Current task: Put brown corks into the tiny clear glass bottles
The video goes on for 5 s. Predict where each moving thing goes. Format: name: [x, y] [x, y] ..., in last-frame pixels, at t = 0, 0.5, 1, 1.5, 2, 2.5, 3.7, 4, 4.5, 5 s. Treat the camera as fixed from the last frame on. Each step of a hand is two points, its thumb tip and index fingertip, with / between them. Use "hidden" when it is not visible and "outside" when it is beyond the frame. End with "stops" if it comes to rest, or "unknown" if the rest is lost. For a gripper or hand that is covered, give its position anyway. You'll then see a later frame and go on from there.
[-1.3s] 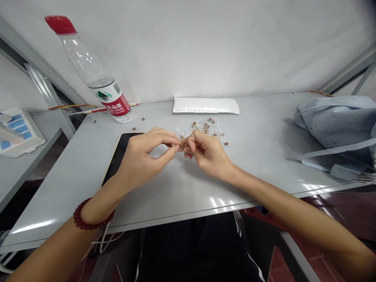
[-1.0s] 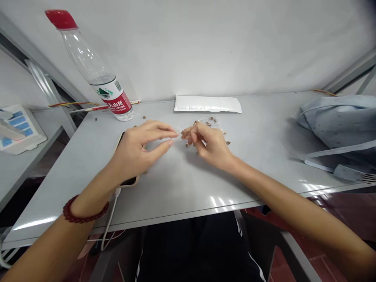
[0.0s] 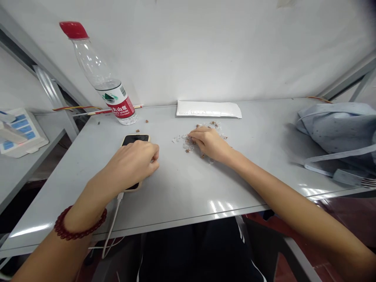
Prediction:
tiny clear glass bottle: hidden [184, 141] [183, 145] [188, 148] hidden hidden hidden hidden hidden hidden
left hand: [151, 160]/[151, 165] [176, 145]/[177, 147] [180, 144]/[183, 145] [182, 149]/[188, 153] [149, 170]/[148, 174] [161, 157]/[162, 162] [171, 143]/[179, 146] [150, 174]/[151, 168] [140, 176]/[139, 181] [169, 151]/[171, 154]
right hand: [194, 140]/[190, 147] [190, 142]/[184, 142] [185, 149]/[184, 147] [190, 150]/[188, 147] [199, 143]/[196, 145] [189, 134]/[186, 137] [181, 143]/[177, 147] [194, 143]/[193, 144] [182, 141]/[175, 139] [184, 140]/[174, 142]

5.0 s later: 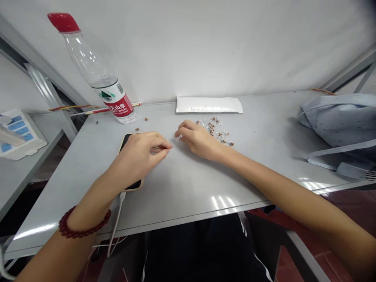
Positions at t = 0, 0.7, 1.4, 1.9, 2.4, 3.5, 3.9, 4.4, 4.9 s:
left hand: [170, 149]/[172, 152] [180, 147]/[173, 151] [172, 148]/[172, 150] [177, 153]/[175, 148] [177, 151]/[175, 156] [175, 144]/[172, 152] [178, 141]/[173, 156] [180, 144]/[176, 152] [176, 151]/[170, 157]
right hand: [184, 137]/[175, 140] [180, 148]/[178, 144] [188, 144]/[184, 145] [186, 149]/[180, 149] [186, 145]/[182, 147] [191, 135]/[187, 138] [179, 142]/[176, 145] [186, 139]/[183, 145] [192, 135]/[188, 139]

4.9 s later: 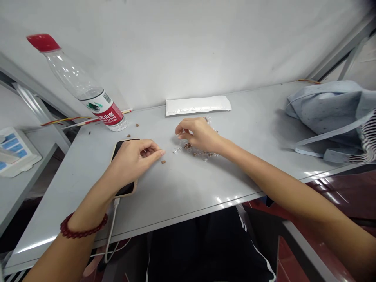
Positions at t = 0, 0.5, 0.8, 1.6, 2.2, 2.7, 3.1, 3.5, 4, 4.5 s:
tiny clear glass bottle: hidden hidden [175, 152] [166, 150] [167, 150] [167, 148] hidden hidden hidden hidden
left hand: [166, 153]/[161, 160] [168, 162]/[166, 161] [165, 161]/[165, 162] [167, 149]/[163, 158] [168, 148]/[166, 156] [168, 145]/[164, 157] [168, 164]/[168, 161] [167, 165]/[165, 168] [167, 161]/[167, 165] [174, 155]/[174, 151]
right hand: [181, 136]/[178, 140] [184, 138]/[179, 142] [179, 153]/[174, 154] [170, 149]/[167, 154] [168, 151]/[166, 151] [169, 152]/[164, 151] [182, 132]/[182, 136] [183, 134]/[184, 137] [184, 141]/[182, 142] [170, 146]/[171, 147]

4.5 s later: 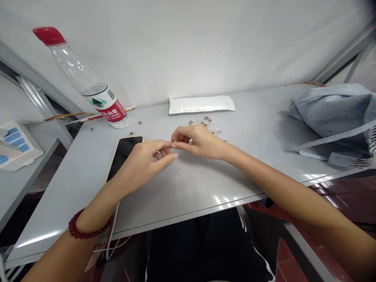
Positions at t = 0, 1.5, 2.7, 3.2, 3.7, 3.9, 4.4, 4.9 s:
left hand: [177, 154]/[177, 150] [167, 149]/[167, 157] [168, 165]/[166, 167] [177, 152]/[172, 161] [172, 161]/[166, 165] [168, 158]/[163, 162] [169, 165]/[168, 167] [172, 161]/[168, 165]
right hand: [173, 145]/[174, 146] [172, 148]/[177, 151] [194, 149]/[196, 153] [180, 155]/[176, 155] [187, 145]/[182, 144] [189, 143]/[183, 143] [205, 142]/[197, 144] [200, 142]/[197, 146]

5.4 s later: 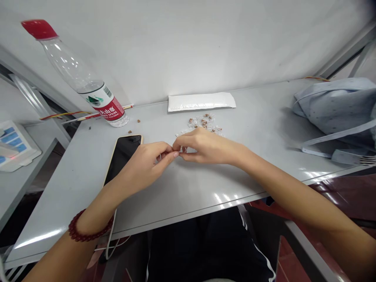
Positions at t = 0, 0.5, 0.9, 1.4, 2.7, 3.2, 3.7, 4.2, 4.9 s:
left hand: [178, 153]/[172, 164] [168, 154]/[163, 163] [165, 160]/[159, 166] [168, 167]/[166, 164] [180, 158]/[178, 161] [172, 157]/[171, 166] [161, 159]/[157, 167] [164, 159]/[163, 159] [179, 159]/[177, 152]
right hand: [182, 154]/[178, 158] [189, 146]/[187, 151] [189, 144]/[187, 147] [199, 153]/[201, 149] [181, 154]/[179, 159] [183, 151]/[177, 158] [194, 139]/[191, 145] [197, 141]/[200, 142] [195, 151]/[194, 153]

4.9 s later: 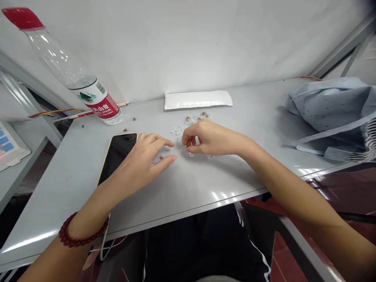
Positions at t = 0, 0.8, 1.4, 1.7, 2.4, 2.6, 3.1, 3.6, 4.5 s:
tiny clear glass bottle: hidden hidden hidden hidden [208, 157] [201, 156] [183, 154] [181, 159] hidden
left hand: [175, 157]/[174, 150] [178, 148]/[172, 155] [167, 157]/[163, 163] [167, 156]/[165, 160] [169, 156]/[167, 163] [170, 156]/[168, 161] [175, 158]/[177, 155] [176, 160]/[174, 164] [170, 163]/[171, 164]
right hand: [192, 149]/[190, 151] [178, 150]/[171, 154] [190, 146]/[186, 151] [192, 142]/[186, 143] [213, 159]/[208, 159] [205, 158]/[207, 163] [188, 160]/[191, 157] [188, 162]/[189, 162] [207, 142]/[208, 141]

